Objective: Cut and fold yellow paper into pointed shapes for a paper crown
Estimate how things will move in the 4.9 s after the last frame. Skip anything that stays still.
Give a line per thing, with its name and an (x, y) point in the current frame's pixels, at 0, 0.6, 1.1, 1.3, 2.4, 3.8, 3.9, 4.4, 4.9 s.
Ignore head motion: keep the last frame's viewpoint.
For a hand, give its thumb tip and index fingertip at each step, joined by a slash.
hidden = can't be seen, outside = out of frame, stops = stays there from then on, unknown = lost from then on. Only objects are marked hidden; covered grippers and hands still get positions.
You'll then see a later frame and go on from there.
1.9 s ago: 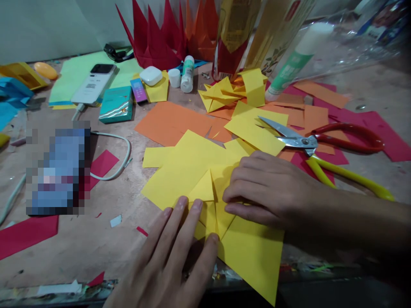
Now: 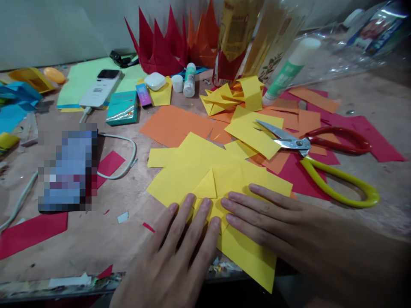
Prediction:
folded yellow paper piece: (216, 198) (216, 197) (217, 197) (216, 197) (215, 201) (218, 199) (218, 199) (219, 208) (218, 206)
left hand: (201, 256)/(217, 221) (204, 261)/(221, 229) (206, 265)/(220, 232) (219, 287)/(220, 231) (206, 253)/(226, 225) (201, 254)/(219, 225) (201, 253)/(218, 224) (205, 257)/(212, 213) (207, 267)/(220, 232)
right hand: outside/(227, 225) (253, 265)/(225, 223) unknown

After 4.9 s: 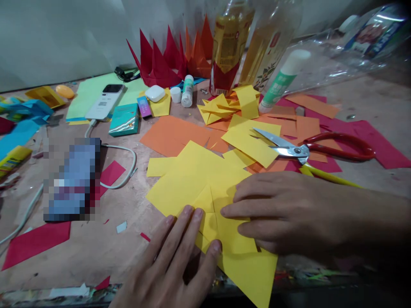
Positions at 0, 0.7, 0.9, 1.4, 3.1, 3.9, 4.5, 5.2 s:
folded yellow paper piece: (215, 216) (216, 212) (216, 213) (216, 213) (216, 212) (214, 215) (216, 212) (214, 205)
left hand: (203, 281)/(217, 244) (207, 266)/(222, 246) (206, 267)/(224, 242) (206, 271)/(224, 243) (211, 293)/(226, 247) (211, 231)/(198, 241) (217, 242)/(209, 243) (211, 220)/(214, 205)

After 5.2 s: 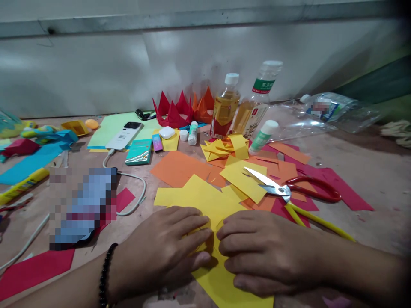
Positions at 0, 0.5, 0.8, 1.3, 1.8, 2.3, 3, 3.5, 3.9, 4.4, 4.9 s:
folded yellow paper piece: (215, 236) (205, 229) (203, 225) (206, 241) (210, 237) (213, 237) (212, 232) stops
left hand: (212, 250)/(214, 237) (185, 236)/(198, 241) (188, 225)/(205, 208) (202, 259)/(203, 213) (198, 260)/(210, 218) (196, 267)/(216, 248) (207, 284)/(220, 271) (199, 283)/(230, 270) (200, 290)/(227, 267) (202, 289)/(224, 266) (197, 282)/(217, 268)
right hand: (233, 281)/(228, 269) (226, 262)/(230, 245) (226, 257)/(234, 241) (235, 285)/(234, 262) (237, 252)/(232, 248) (237, 257)/(236, 259) (232, 252)/(244, 253) (230, 241)/(244, 250) (225, 239)/(240, 243) (226, 238)/(236, 242) (230, 246)/(249, 250)

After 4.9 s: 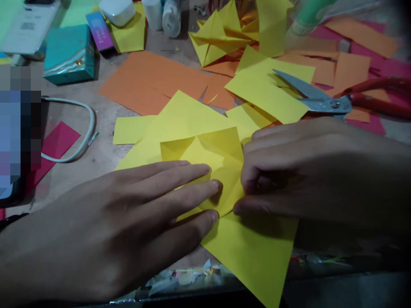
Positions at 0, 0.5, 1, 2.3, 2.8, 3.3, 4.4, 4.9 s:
left hand: (185, 239)/(215, 216) (195, 235)/(226, 215) (190, 238)/(223, 210) (214, 243)/(228, 223) unknown
right hand: (236, 190)/(265, 193) (236, 185)/(253, 188) (236, 182)/(249, 183) (253, 173)/(250, 197) unknown

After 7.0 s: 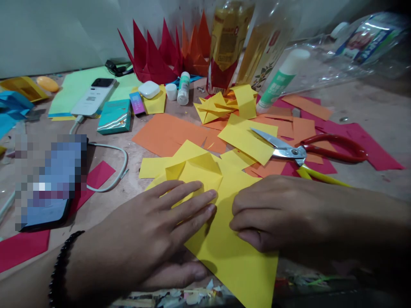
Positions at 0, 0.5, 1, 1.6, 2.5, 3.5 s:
folded yellow paper piece: (195, 184) (195, 184) (200, 190) (205, 196) (207, 194) (211, 225)
left hand: (208, 268)/(213, 212) (208, 264)/(214, 210) (204, 277)/(222, 220) (210, 281)/(219, 240) (210, 304)/(226, 229) (206, 257)/(201, 210)
right hand: (245, 224)/(247, 238) (293, 268)/(297, 260) unknown

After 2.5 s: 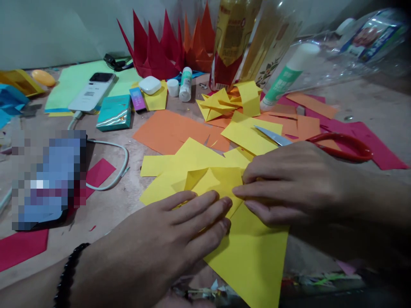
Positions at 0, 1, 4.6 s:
folded yellow paper piece: (211, 193) (216, 224) hidden
left hand: (217, 306)/(230, 229) (211, 258)/(205, 209) unknown
right hand: (250, 201)/(242, 199) (233, 224)/(253, 207) unknown

